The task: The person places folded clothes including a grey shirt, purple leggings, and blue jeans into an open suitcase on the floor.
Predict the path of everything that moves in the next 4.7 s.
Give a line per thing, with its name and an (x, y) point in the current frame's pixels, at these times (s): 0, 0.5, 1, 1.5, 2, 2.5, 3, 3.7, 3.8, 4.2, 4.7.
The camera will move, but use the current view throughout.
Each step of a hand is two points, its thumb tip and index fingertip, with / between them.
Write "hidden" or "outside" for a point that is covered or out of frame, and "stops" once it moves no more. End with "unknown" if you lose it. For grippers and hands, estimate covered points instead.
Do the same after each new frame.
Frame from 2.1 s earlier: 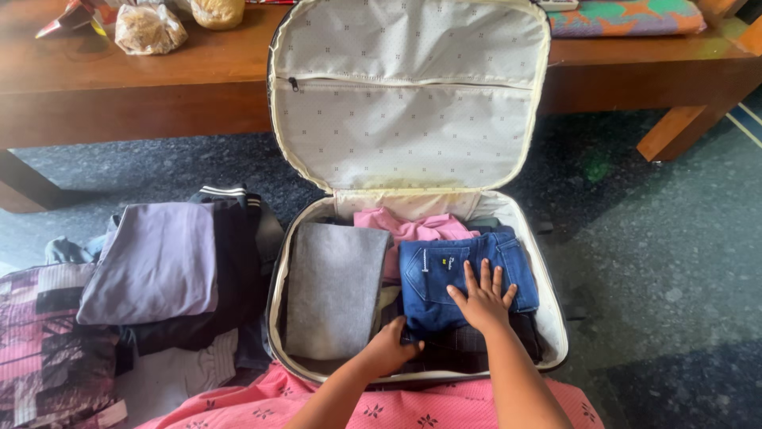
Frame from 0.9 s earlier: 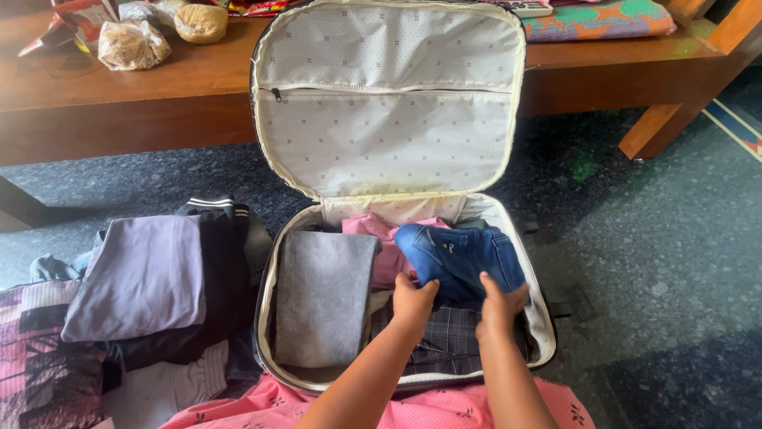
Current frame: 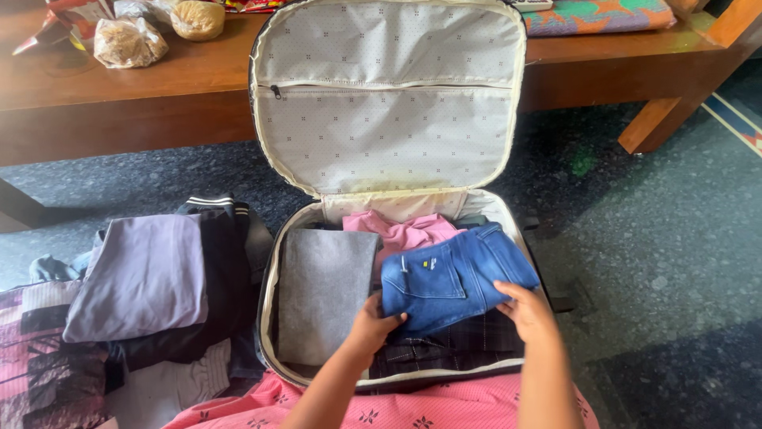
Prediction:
folded blue jeans: (457, 281) (447, 316) (447, 324) (439, 322) (432, 324) stops
left hand: (406, 315)/(390, 296) (390, 354)/(376, 321) (383, 368)/(366, 340) (398, 362)/(402, 289) (399, 367)/(399, 298) (400, 367)/(397, 296) (400, 368)/(397, 298) (387, 365)/(390, 310) (384, 361)/(389, 316) (355, 349)/(362, 329) (190, 333)/(166, 278)
right hand: (499, 284)/(504, 275) (496, 313)/(510, 302) (497, 314)/(514, 277) (453, 338)/(458, 272) (450, 347)/(443, 277) (451, 357)/(447, 287) (448, 358)/(444, 289) (445, 358)/(442, 290) (448, 352)/(449, 293) (397, 332)/(413, 298) (391, 337)/(408, 303)

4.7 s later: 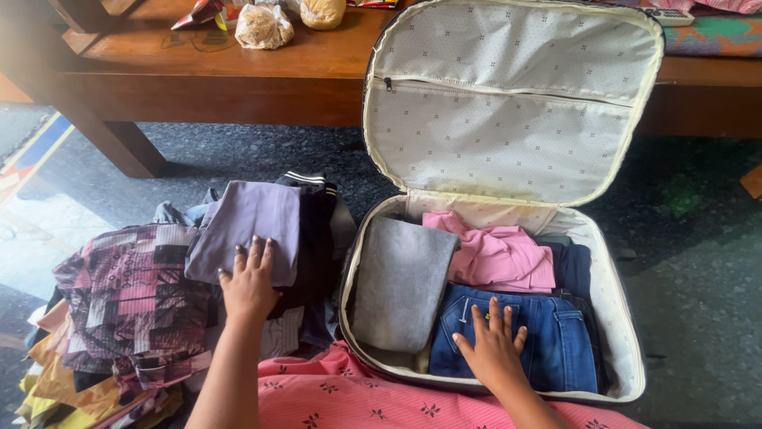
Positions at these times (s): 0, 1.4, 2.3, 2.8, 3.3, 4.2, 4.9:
lavender leggings: (249, 231) (289, 190) (457, 319) (454, 317) (452, 318) (451, 276) (450, 295)
left hand: (279, 292)/(268, 240) (260, 204)/(257, 179) (458, 374)/(424, 304) (469, 392)/(454, 332) (472, 392)/(461, 336) (358, 264)/(364, 253) (369, 293)/(355, 266)
right hand: (456, 337)/(476, 307) (454, 335)/(473, 307) (494, 303)/(486, 298) (497, 303)/(481, 305) (497, 305)/(481, 308) (540, 294)/(537, 282) (445, 337)/(455, 295)

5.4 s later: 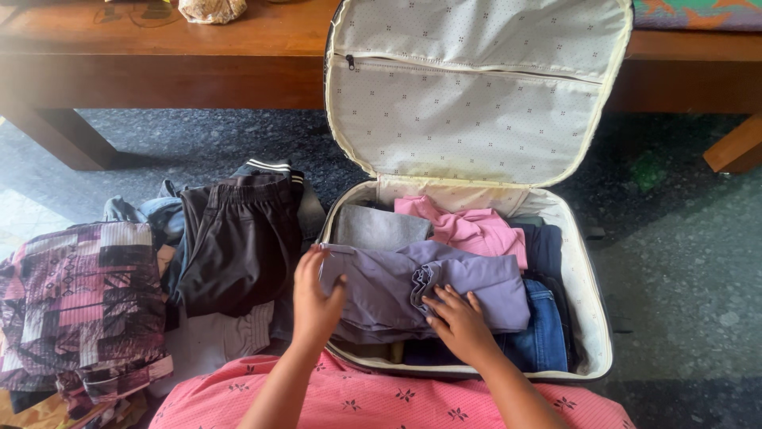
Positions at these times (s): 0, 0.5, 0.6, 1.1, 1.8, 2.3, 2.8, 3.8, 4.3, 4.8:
lavender leggings: (421, 290) (419, 287) (420, 287) (420, 288) (420, 287) (419, 288) (418, 287) (417, 289) (418, 289) (381, 287)
left hand: (342, 278)/(329, 251) (416, 296)/(419, 284) (415, 296)/(421, 283) (413, 300)/(415, 274) (417, 303)/(425, 275) (426, 281)/(428, 266) (420, 290)/(424, 258) (429, 306)/(422, 268) (429, 307)/(421, 268) (440, 291)/(418, 266)
right hand: (429, 321)/(426, 299) (431, 322)/(426, 306) (431, 322)/(426, 307) (430, 323)/(428, 313) (429, 324)/(423, 311) (430, 322)/(428, 312) (429, 325)/(428, 317) (490, 295)/(517, 271) (493, 295)/(513, 278) (437, 331)/(433, 306)

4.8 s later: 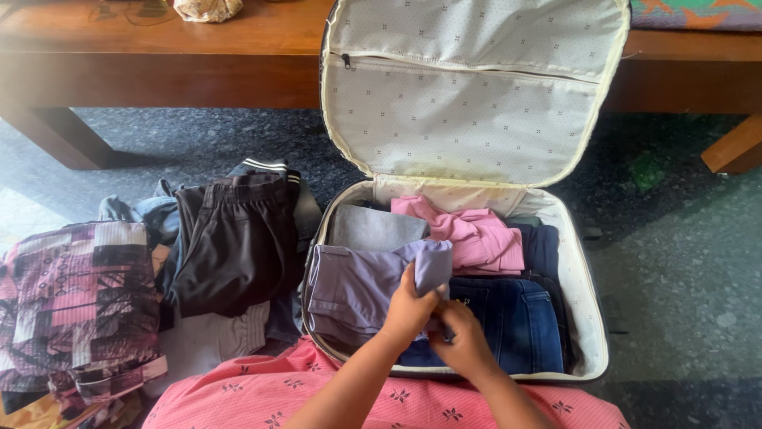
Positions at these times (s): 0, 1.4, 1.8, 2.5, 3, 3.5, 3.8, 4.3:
lavender leggings: (375, 288) (354, 289) (356, 291) (358, 291) (359, 292) (452, 219) (426, 278) (422, 282)
left hand: (434, 293)/(413, 268) (407, 287)/(388, 243) (399, 299)/(384, 256) (396, 306)/(380, 258) (397, 296)/(385, 257) (368, 274)/(371, 259) (383, 300)/(369, 288) (394, 310)/(374, 292)
right hand: (432, 332)/(428, 307) (401, 352)/(393, 318) (400, 354)/(392, 320) (406, 305)/(404, 299) (394, 321)/(396, 291) (468, 270)/(472, 236) (425, 347)/(410, 316) (416, 313)/(422, 279)

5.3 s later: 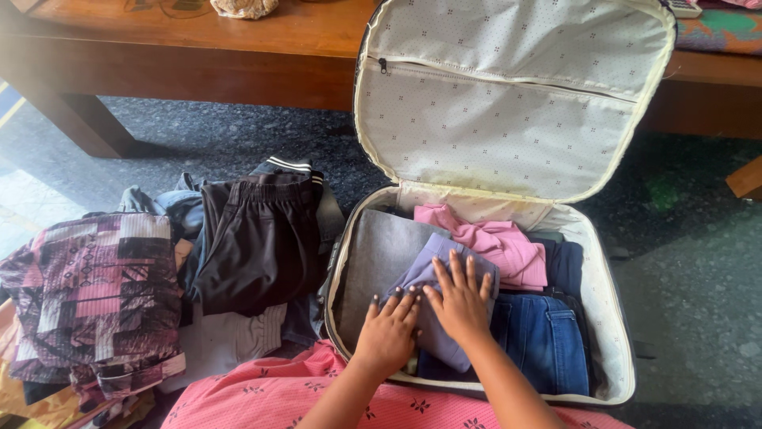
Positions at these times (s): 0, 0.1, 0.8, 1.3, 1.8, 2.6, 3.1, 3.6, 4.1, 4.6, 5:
lavender leggings: (443, 296) (441, 295) (441, 298) (442, 298) (443, 297) (442, 299) (511, 272) (509, 238) (499, 246) (491, 245) (491, 245)
left hand: (418, 332)/(415, 299) (416, 333)/(414, 300) (418, 357)/(411, 298) (412, 354)/(409, 299) (416, 349)/(435, 304) (422, 357)/(453, 322) (403, 343)/(398, 285) stops
right hand: (427, 290)/(437, 261) (426, 294)/(436, 263) (437, 301)/(444, 269) (454, 314)/(489, 299) (473, 303)/(464, 298) (467, 299)/(455, 297) (535, 282)/(544, 263) (515, 259)/(514, 253) (481, 275)/(514, 281) (473, 258)/(497, 226) (456, 267)/(472, 215)

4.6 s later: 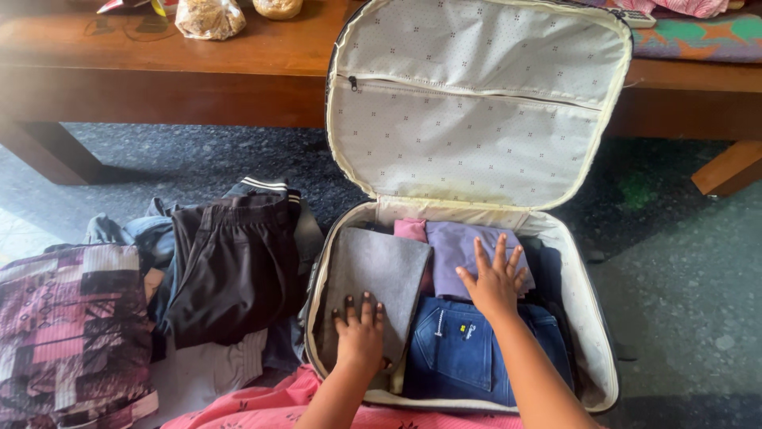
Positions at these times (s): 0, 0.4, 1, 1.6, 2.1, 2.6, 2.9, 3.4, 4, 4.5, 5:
left hand: (386, 364)/(378, 304) (385, 364)/(377, 305) (381, 316)/(395, 253) (388, 327)/(394, 251) (387, 327)/(393, 251) (387, 328)/(392, 252) (387, 326)/(392, 251) (387, 326)/(391, 249) (387, 327)/(391, 250) (385, 329)/(388, 253) (382, 321)/(378, 265)
right hand: (455, 271)/(477, 238) (438, 281)/(452, 227) (432, 291)/(446, 238) (427, 287)/(446, 242) (424, 286)/(445, 242) (424, 284)/(447, 240) (439, 274)/(469, 235) (458, 292)/(492, 242) (455, 292)/(489, 243) (454, 292)/(486, 242) (461, 284)/(488, 261)

